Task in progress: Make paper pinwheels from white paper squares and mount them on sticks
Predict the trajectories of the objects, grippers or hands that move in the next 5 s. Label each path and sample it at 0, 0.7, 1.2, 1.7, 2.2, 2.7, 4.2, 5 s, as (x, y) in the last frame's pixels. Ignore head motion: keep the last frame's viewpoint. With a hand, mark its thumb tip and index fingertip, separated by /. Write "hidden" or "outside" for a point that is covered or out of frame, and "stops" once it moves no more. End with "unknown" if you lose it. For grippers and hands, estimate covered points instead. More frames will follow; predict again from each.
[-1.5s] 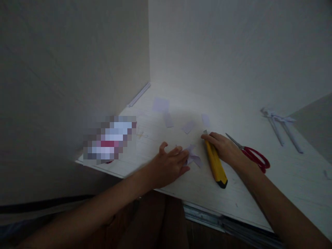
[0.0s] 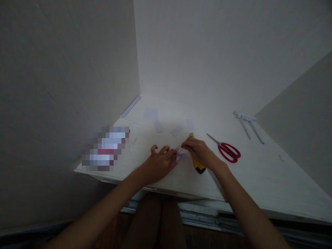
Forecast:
white paper pinwheel head: (180, 154) (180, 154) (175, 154) (175, 154) (178, 153) (179, 152) (179, 148) (191, 139)
left hand: (176, 162)/(178, 156) (175, 162)/(178, 155) (170, 151)/(171, 146) (172, 152)/(167, 150) (176, 152)/(172, 153) (179, 153)/(177, 156) (183, 148)/(180, 149) (163, 130)/(164, 129)
right hand: (184, 146)/(180, 148) (183, 150)/(178, 152) (182, 151)/(177, 153) (183, 151)/(179, 155) (185, 152)/(179, 155) (185, 152)/(181, 154) (185, 152)/(181, 148) (196, 141)/(194, 141)

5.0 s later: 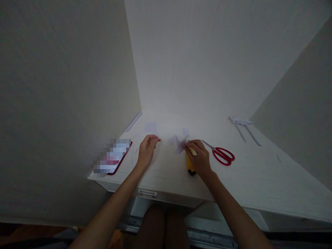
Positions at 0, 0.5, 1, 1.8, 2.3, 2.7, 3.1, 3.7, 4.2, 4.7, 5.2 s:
white paper pinwheel head: (181, 145) (184, 125) (190, 124) (217, 117) (217, 116) (216, 116) (216, 116) (217, 116) (214, 116) (201, 119) (201, 119)
rolled white paper stick: (134, 122) (136, 119) (153, 120) (195, 124) (196, 126) (196, 125) (196, 125) (197, 123) (193, 125) (183, 129) (181, 133)
left hand: (157, 139)/(159, 138) (139, 124)/(136, 121) unknown
right hand: (185, 146)/(183, 146) (187, 124)/(186, 125) (194, 124)/(193, 124) (219, 116)/(219, 118) (219, 116)/(219, 118) (218, 117)/(219, 118) (218, 117)/(218, 118) (218, 117)/(219, 118) (214, 118)/(215, 118) (202, 122)/(203, 121) (201, 123)/(202, 122)

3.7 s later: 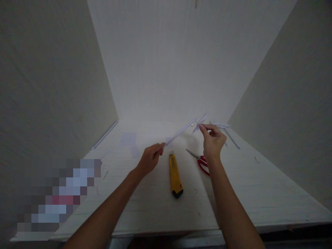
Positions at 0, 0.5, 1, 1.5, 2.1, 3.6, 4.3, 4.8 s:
white paper pinwheel head: (199, 124) (196, 124) (183, 129) (183, 130) (181, 130) (157, 115) (207, 113) (208, 124)
rolled white paper stick: (179, 133) (174, 136) (162, 145) (159, 150) (159, 154) (154, 153) (210, 134) (215, 136)
left hand: (163, 149)/(167, 148) (164, 149)/(168, 140) (173, 138)/(175, 124) (173, 139)/(175, 126) (173, 140)/(173, 125) (161, 125)/(159, 128) (162, 133)/(162, 131) (147, 143)/(148, 140)
right hand: (200, 125)/(201, 126) (196, 126)/(197, 127) (184, 132)/(185, 132) (182, 133)/(184, 133) (181, 134)/(183, 135) (153, 162)/(152, 165) (210, 138)/(210, 141) (217, 139)/(217, 138)

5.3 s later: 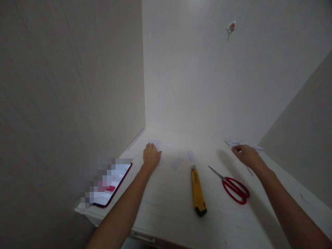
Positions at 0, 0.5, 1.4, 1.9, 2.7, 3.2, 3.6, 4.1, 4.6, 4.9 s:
white paper square: (155, 145) (155, 146) (175, 201) (177, 213) (167, 212) (166, 211) (166, 214) (165, 213) (163, 213) (162, 213)
left hand: (159, 151)/(153, 145) (150, 149)/(152, 151) (172, 207)/(176, 197) (166, 219)/(175, 208) (166, 213)/(167, 198) (163, 214)/(165, 198) (160, 210)/(164, 198) (159, 228)/(165, 218) (154, 225)/(161, 212) (154, 210)/(161, 200)
right hand: (233, 150)/(232, 152) (196, 156)/(193, 157) (176, 196)/(174, 176) (182, 200)/(181, 190) (175, 210)/(166, 197) (177, 215)/(165, 206) (175, 216)/(164, 206) (173, 217)/(162, 207) stops

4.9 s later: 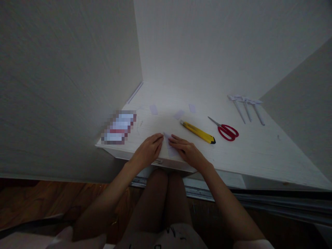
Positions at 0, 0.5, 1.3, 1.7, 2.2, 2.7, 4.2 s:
white paper square: (168, 145) (169, 145) (169, 145) (168, 145) (169, 145) (171, 144) (179, 147)
left hand: (162, 144)/(166, 138) (162, 145)/(169, 135) (167, 147)/(169, 137) (164, 144)/(167, 135) (167, 143)/(168, 137) (167, 143)/(169, 138) (178, 151)/(182, 141)
right hand: (175, 148)/(166, 143) (176, 148)/(167, 143) (175, 148)/(166, 142) (176, 149)/(167, 142) (176, 148)/(167, 142) (173, 150)/(168, 142) (180, 152)/(177, 140)

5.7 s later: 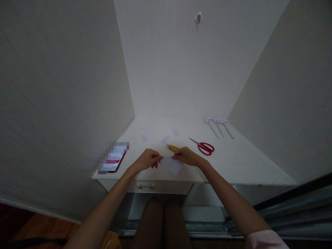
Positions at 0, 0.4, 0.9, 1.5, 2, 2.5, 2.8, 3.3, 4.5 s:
white paper square: (172, 164) (160, 145) (160, 139) (155, 138) (160, 140) stops
red-handled scissors: (202, 147) (202, 146) (207, 141) (170, 158) (167, 159) stops
left hand: (164, 157)/(160, 165) (151, 147)/(152, 153) (155, 147)/(155, 147) (151, 147)/(150, 140) (154, 149)/(153, 142) stops
right hand: (172, 156)/(173, 162) (205, 147)/(206, 149) (208, 145)/(208, 147) (171, 158)/(164, 161) (170, 160)/(162, 164) (170, 159)/(162, 163) (170, 158)/(162, 163) (169, 156)/(162, 163) (166, 156)/(163, 164)

